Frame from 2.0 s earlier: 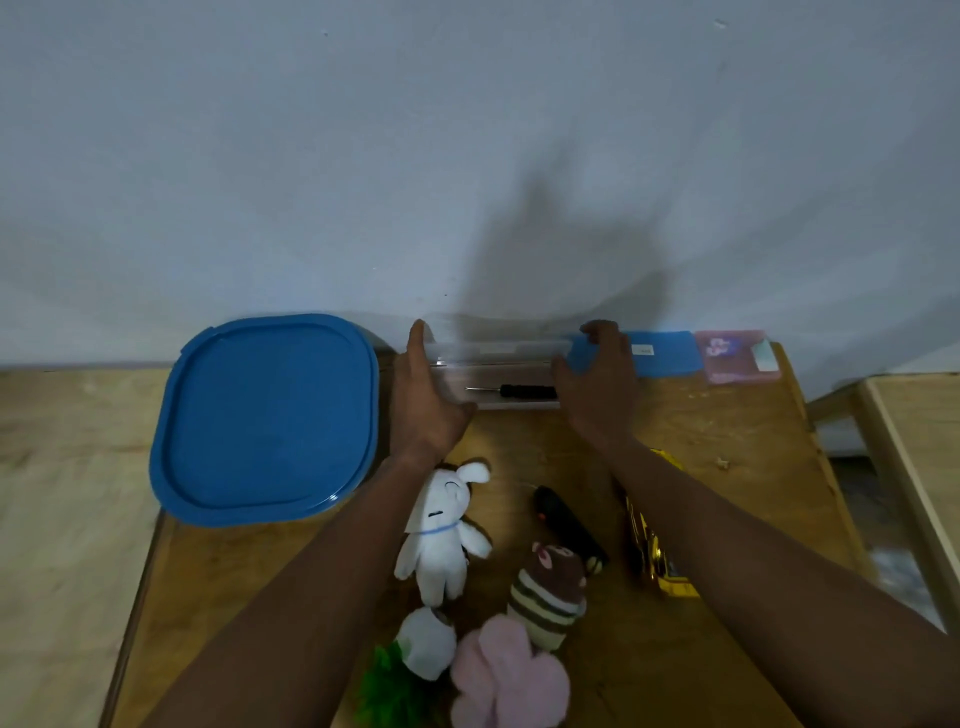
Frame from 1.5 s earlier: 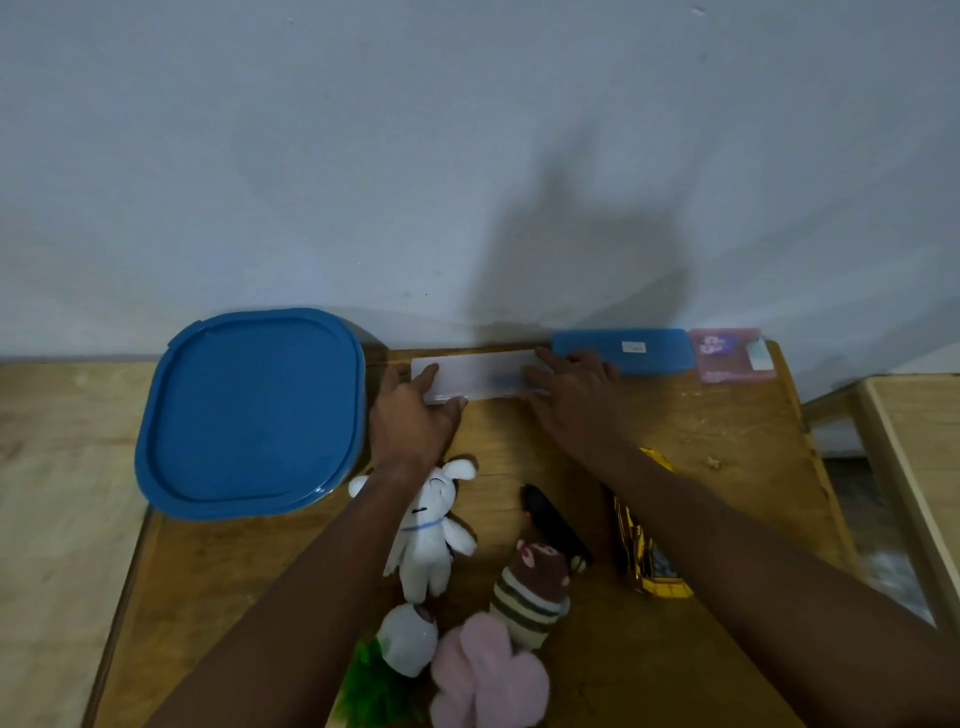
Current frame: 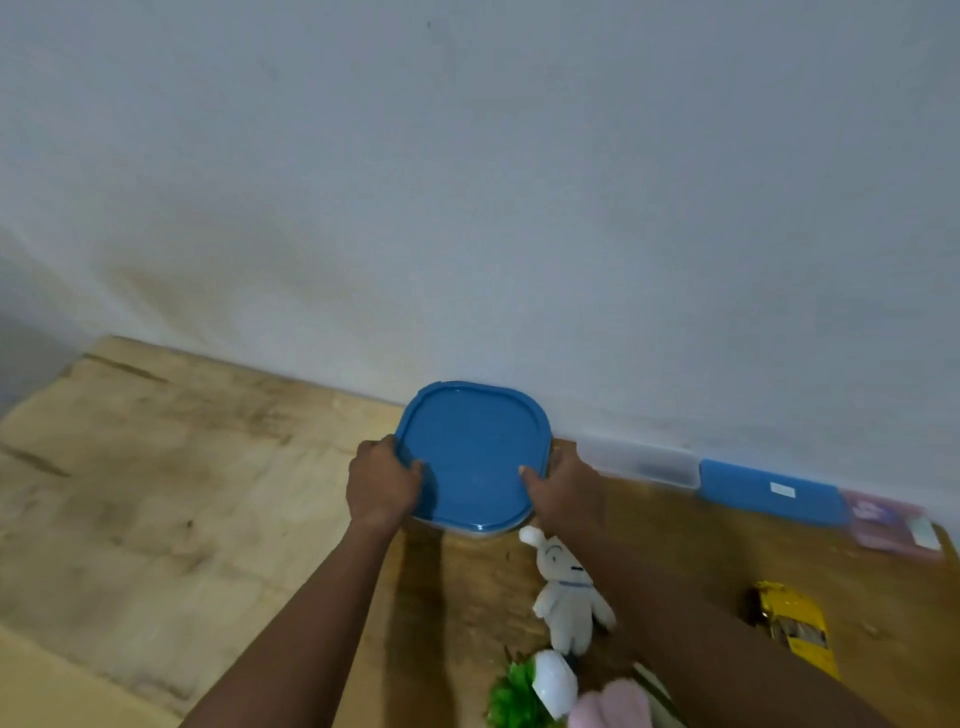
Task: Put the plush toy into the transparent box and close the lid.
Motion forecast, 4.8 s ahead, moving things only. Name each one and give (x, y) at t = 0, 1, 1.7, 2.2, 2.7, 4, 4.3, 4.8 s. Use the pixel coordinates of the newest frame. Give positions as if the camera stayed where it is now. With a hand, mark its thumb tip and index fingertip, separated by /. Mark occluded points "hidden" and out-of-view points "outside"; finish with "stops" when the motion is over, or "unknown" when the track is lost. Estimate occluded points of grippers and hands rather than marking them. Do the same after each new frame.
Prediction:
blue container lid: (473, 455) (437, 490) (372, 659) (386, 653) (393, 643) stops
white dog plush toy: (569, 593) (569, 593) (569, 593) (569, 593) (569, 593) (572, 578) (577, 578) (568, 496)
black tool with red button: (695, 625) (695, 625) (695, 625) (695, 625) (695, 625) (693, 596) (694, 591) (686, 515)
left hand: (419, 460)/(401, 457) (357, 479)/(352, 465) (261, 677)/(285, 656) (318, 654)/(316, 609) (522, 660)/(522, 622) (606, 599)/(559, 544) (612, 586)/(565, 540) (605, 509)/(570, 461)
right hand: (520, 465)/(541, 467) (504, 512)/(521, 509) (452, 693)/(453, 701) (448, 683)/(458, 688) (603, 686)/(605, 662) (688, 592)/(699, 601) (695, 602)/(697, 590) (677, 532)/(682, 522)

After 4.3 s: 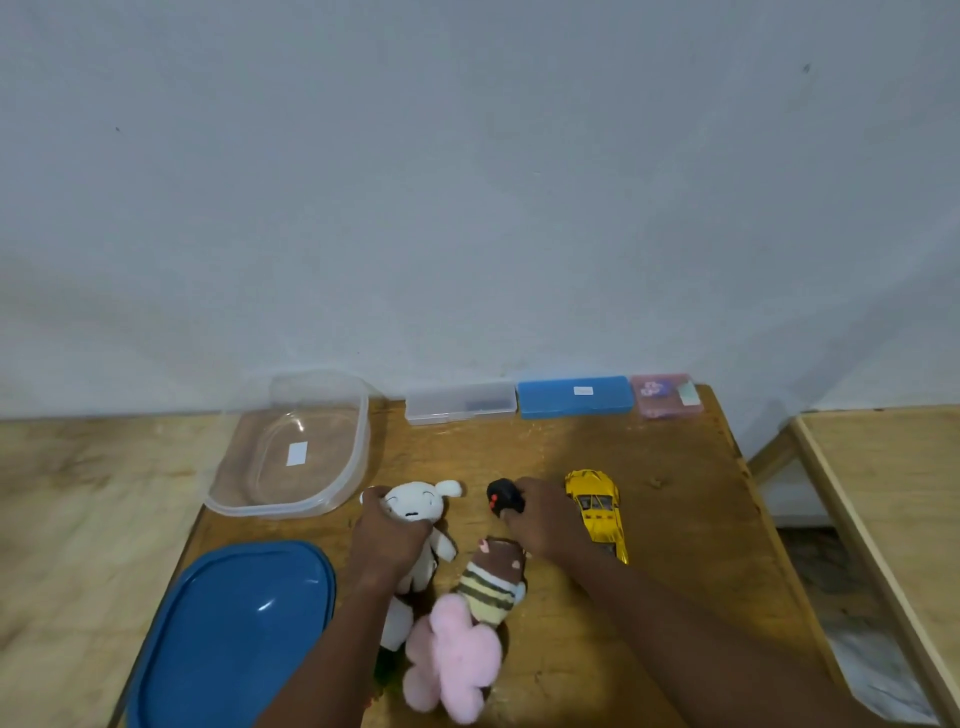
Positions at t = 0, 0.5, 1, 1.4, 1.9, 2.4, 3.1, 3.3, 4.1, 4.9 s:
white dog plush toy: (415, 521) (378, 451) (290, 433) (310, 437) (290, 427) (281, 427) stops
black tool with red button: (506, 498) (478, 436) (348, 396) (344, 409) stops
small artificial plant in white pot: (393, 635) (393, 635) (393, 635) (393, 635) (393, 635) (388, 635) (387, 613) (370, 589) (276, 445) (278, 467)
striped bee and pink flower plush: (468, 627) (468, 627) (468, 627) (468, 627) (468, 627) (461, 642) (465, 643) (464, 634) (288, 426) (280, 447)
left hand: (431, 518)/(390, 491) (392, 452)/(349, 418) (272, 439)/(255, 401) (275, 437)/(272, 412) (289, 459)/(286, 431) (401, 629)/(388, 587) (399, 636)/(380, 588) (382, 614)/(364, 559) (270, 462)/(277, 422) (271, 483)/(274, 446)
right hand: (502, 508)/(508, 497) (468, 453)/(474, 443) (333, 402)/(345, 409) (327, 412)/(342, 419) (334, 418)/(344, 404) (440, 619)/(450, 555) (469, 668)/(466, 600) (474, 656)/(459, 601) (329, 427)/(299, 420) (295, 458)/(305, 392)

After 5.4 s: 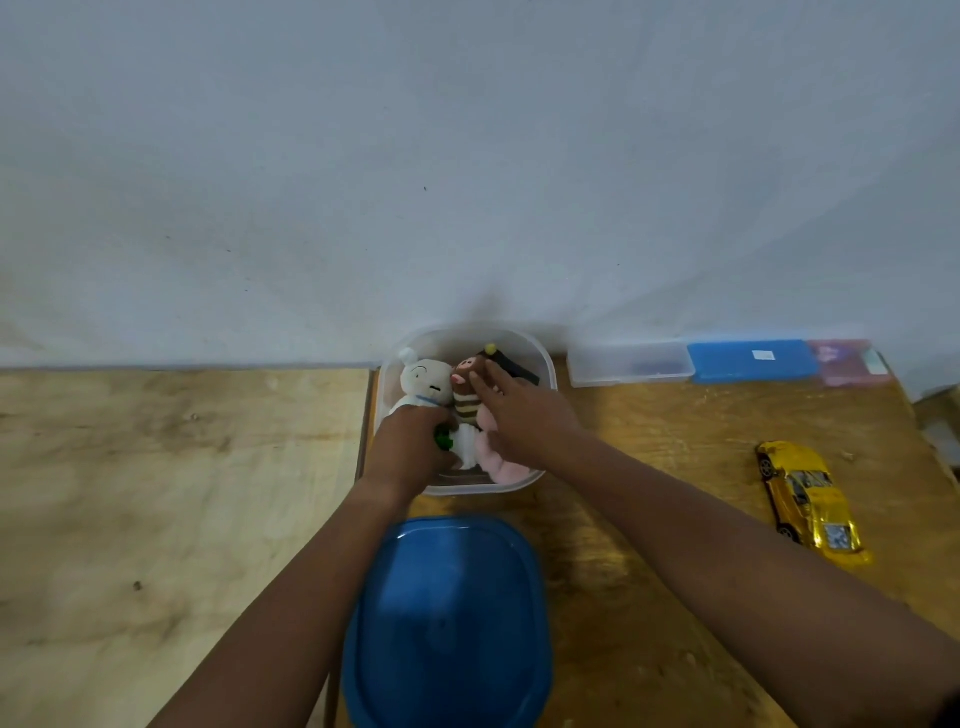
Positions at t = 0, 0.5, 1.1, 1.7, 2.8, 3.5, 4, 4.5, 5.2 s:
blue container lid: (449, 624) (449, 624) (456, 631) (468, 572) (469, 407) stops
striped bee and pink flower plush: (486, 423) (484, 425) (522, 448) (522, 448) hidden hidden hidden hidden hidden
left hand: (456, 454)/(454, 427) (469, 460)/(454, 424) (412, 624)/(358, 605) (382, 599)/(333, 567) (379, 403)/(375, 379) (382, 374)/(379, 371) (384, 355)/(397, 372) (393, 342)/(391, 375) (384, 387)/(390, 425)
right hand: (486, 424)/(470, 364) (493, 421)/(477, 367) (538, 618)/(553, 588) (564, 561)/(582, 545) (554, 381)/(561, 372) (555, 380)/(558, 367) (551, 353)/(541, 363) (548, 344)/(542, 362) (550, 389)/(532, 405)

